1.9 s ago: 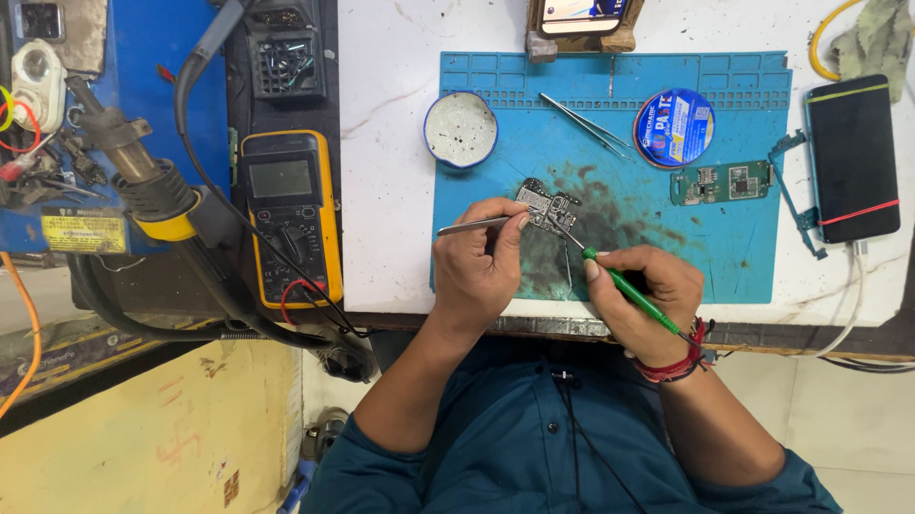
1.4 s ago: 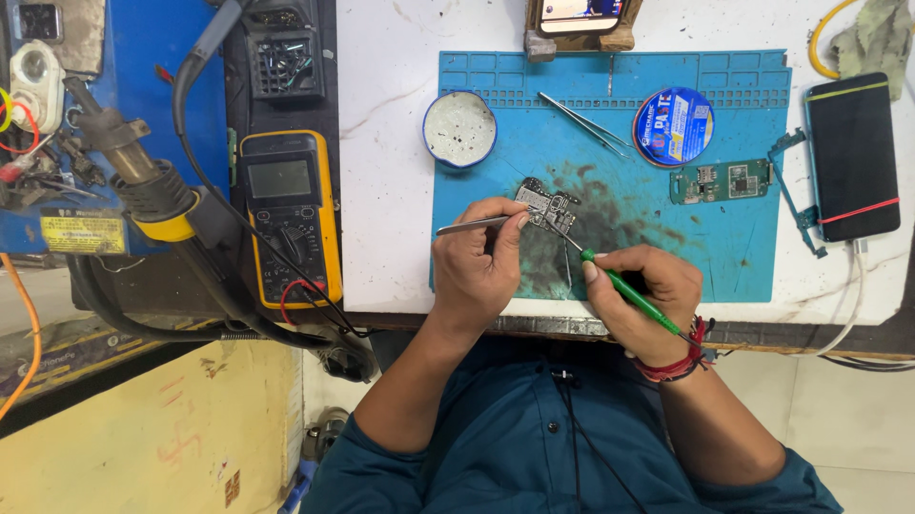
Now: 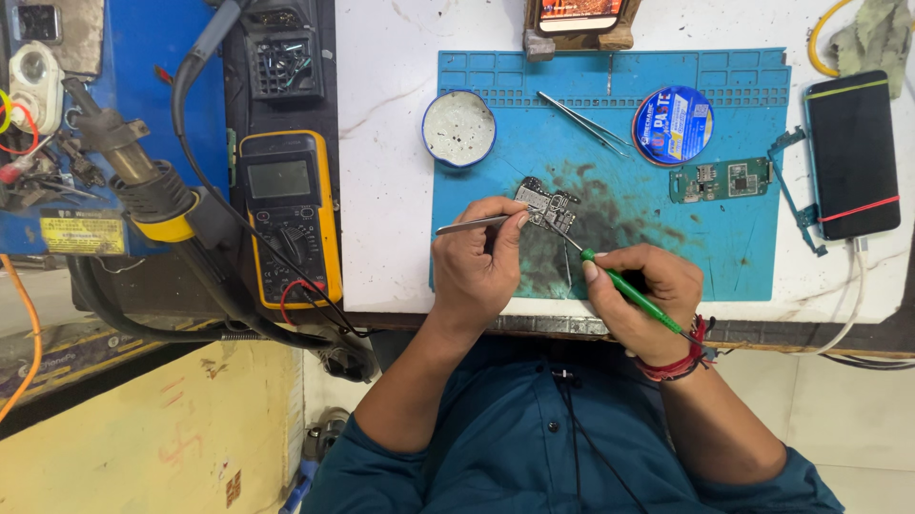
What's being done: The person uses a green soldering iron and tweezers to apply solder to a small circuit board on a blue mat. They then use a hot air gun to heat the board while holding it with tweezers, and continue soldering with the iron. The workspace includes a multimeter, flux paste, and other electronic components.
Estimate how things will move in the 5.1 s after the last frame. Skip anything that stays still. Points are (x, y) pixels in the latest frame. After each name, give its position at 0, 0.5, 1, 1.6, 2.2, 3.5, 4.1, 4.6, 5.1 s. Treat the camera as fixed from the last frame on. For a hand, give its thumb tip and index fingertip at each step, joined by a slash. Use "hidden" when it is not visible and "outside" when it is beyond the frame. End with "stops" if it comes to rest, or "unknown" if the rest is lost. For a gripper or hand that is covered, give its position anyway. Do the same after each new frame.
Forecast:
green soldering iron: (620, 283) (626, 285) (627, 284) (630, 279) (609, 255) (630, 261) (637, 257) (629, 267) (626, 264)
right hand: (593, 266)/(601, 260) (599, 265)/(607, 262) (601, 263)/(609, 262) (606, 258)/(613, 257) (587, 256)/(587, 214) (602, 247)/(608, 236) (605, 246)/(614, 239) (597, 250)/(609, 246) (594, 248)/(604, 243)

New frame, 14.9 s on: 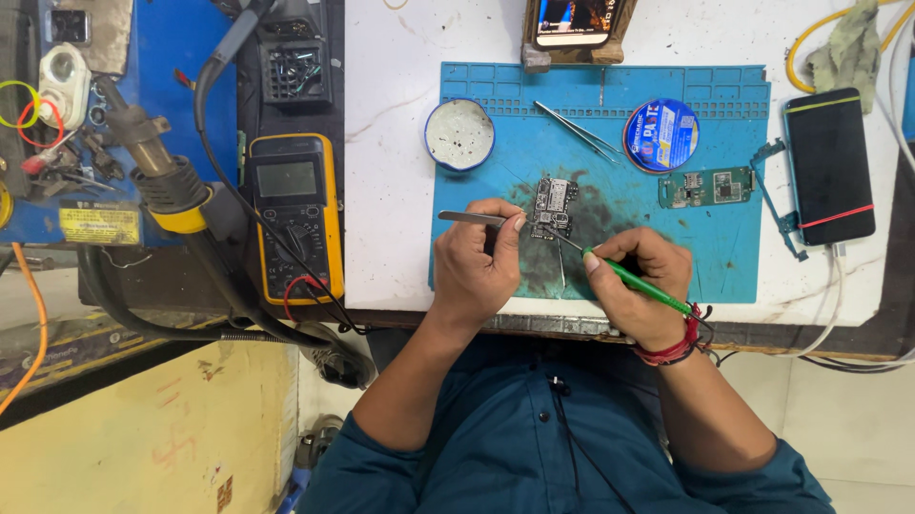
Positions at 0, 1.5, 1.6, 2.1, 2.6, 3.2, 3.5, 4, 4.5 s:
green soldering iron: (623, 274) (619, 275) (619, 275) (617, 275) (627, 275) (583, 229) (590, 232) (594, 234) (598, 237)
flat metal tweezers: (489, 220) (489, 220) (489, 220) (488, 220) (488, 220) (406, 172) (415, 165) stops
left hand: (519, 215)/(513, 215) (518, 216)/(511, 214) (518, 216)/(511, 214) (518, 216)/(511, 214) (518, 217)/(511, 213) (443, 163)/(438, 152) (448, 154)/(441, 143) stops
right hand: (592, 255)/(603, 256) (590, 256)/(599, 255) (589, 257)/(598, 256) (587, 258)/(597, 257) (597, 255)/(604, 251) (526, 240)/(567, 189) (533, 241)/(573, 192) (545, 239)/(574, 195) (559, 234)/(581, 196)

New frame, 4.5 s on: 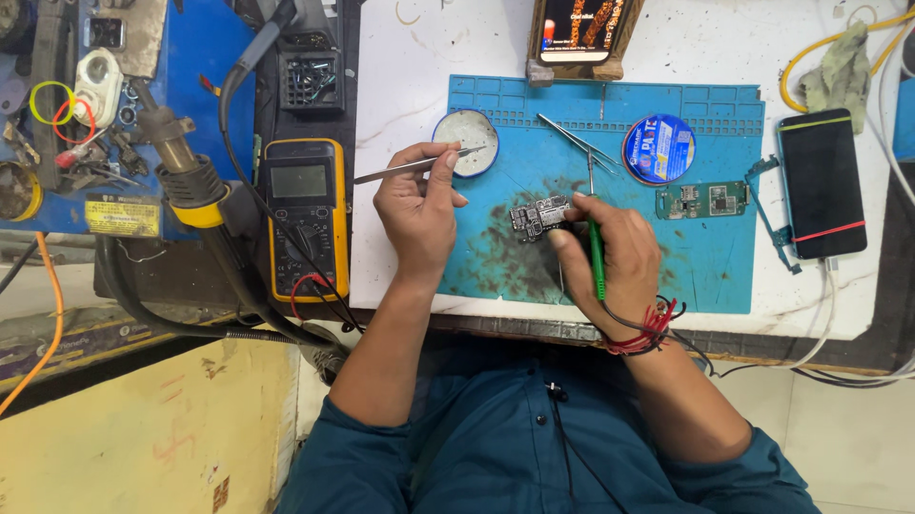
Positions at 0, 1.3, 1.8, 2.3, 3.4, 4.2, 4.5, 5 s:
green soldering iron: (595, 240) (594, 269) (591, 268) (586, 231) (604, 262) stops
flat metal tweezers: (419, 164) (468, 209) (466, 208) (465, 210) (480, 213) stops
left hand: (452, 155)/(447, 148) (499, 204)/(495, 204) (496, 200)/(492, 202) (496, 204)/(492, 206) (508, 208)/(502, 205) stops
right hand: (558, 236)/(579, 200) (562, 249)/(569, 244) (562, 249)/(569, 242) (567, 237)/(568, 199) (577, 248)/(583, 241) stops

